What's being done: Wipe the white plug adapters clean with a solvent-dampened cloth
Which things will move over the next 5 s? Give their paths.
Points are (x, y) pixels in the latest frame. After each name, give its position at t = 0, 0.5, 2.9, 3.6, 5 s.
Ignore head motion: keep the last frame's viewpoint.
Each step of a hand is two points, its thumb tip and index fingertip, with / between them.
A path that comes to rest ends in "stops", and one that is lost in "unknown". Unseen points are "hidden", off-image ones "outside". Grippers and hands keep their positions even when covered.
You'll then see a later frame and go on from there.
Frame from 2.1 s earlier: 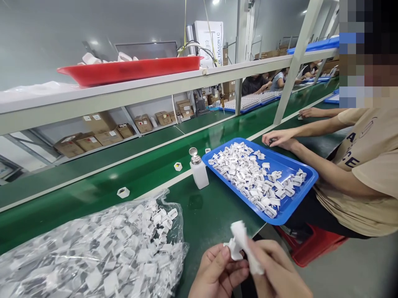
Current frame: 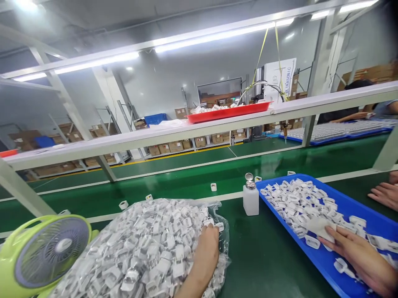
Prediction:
white wiping cloth: (320, 228) (331, 253) (335, 285) (320, 267) hidden
white plug adapter: hidden (225, 230) (290, 247) (307, 267) (299, 265)
left hand: (208, 239)/(220, 240) (222, 227)/(230, 227) (294, 252)/(289, 245) (318, 285)/(305, 270) (306, 273)/(298, 265)
right hand: (324, 226)/(327, 228) (336, 252)/(331, 247) (334, 279)/(322, 278) (321, 272)/(303, 260) unknown

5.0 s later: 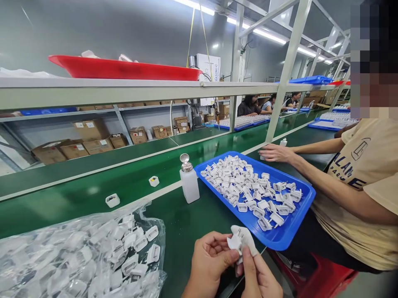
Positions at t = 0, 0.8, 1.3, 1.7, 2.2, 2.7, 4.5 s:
white wiping cloth: hidden (245, 239) (247, 241) (249, 242) (239, 238) (250, 238) (247, 252)
left hand: (241, 251)/(234, 243) (244, 260)/(235, 249) (240, 251)/(232, 245) (242, 255)/(233, 248) (240, 250)/(230, 244) (241, 251)/(232, 240) (238, 246)/(228, 239)

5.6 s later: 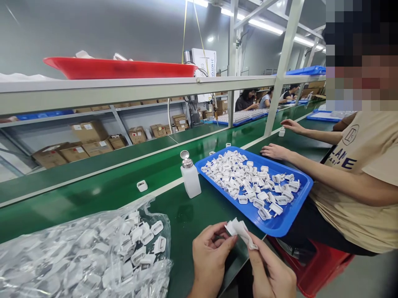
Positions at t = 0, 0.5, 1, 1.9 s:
white wiping cloth: (244, 233) (249, 226) (251, 231) (254, 239)
white plug adapter: (232, 228) (241, 235) (233, 231) (237, 231)
left hand: (238, 236)/(231, 225) (247, 242)/(244, 232) (239, 240)/(235, 231) (238, 240)/(236, 228)
right hand: (251, 245)/(243, 234) (249, 233)/(244, 229) unknown

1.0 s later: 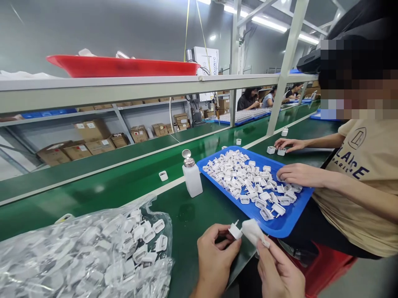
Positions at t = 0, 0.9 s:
white wiping cloth: (253, 231) (256, 239)

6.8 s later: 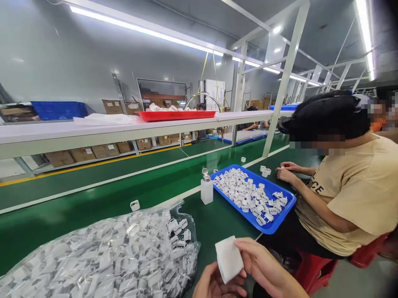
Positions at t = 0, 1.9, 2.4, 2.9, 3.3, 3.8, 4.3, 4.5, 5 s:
white wiping cloth: (229, 258) hidden (244, 229) (232, 203) (232, 188) (232, 189) (231, 187) stops
white solvent bottle with metal cap: (207, 190) (207, 190) (207, 190) (207, 188) (209, 183) (210, 177) stops

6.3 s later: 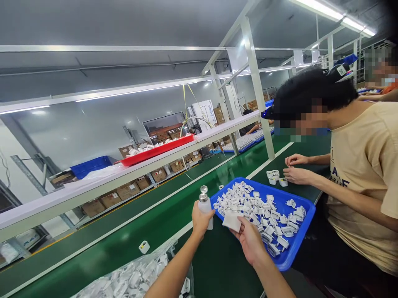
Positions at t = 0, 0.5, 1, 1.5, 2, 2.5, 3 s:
white wiping cloth: (232, 221) (222, 257) (227, 266) (229, 264) (229, 264) (232, 258) (247, 268)
white plug adapter: hidden hidden hidden hidden hidden (217, 285) (231, 292)
left hand: (211, 209)/(205, 202) (207, 211)/(197, 205) (176, 279)/(183, 270) (158, 293)/(167, 270) (170, 283)/(177, 266) (216, 297)/(217, 277) outside/(222, 271)
right hand: (236, 213)/(232, 214) (224, 250)/(223, 261) (228, 260)/(226, 261) (230, 260)/(228, 265) (230, 259)/(227, 266) (234, 253)/(230, 252) (250, 281)/(245, 271)

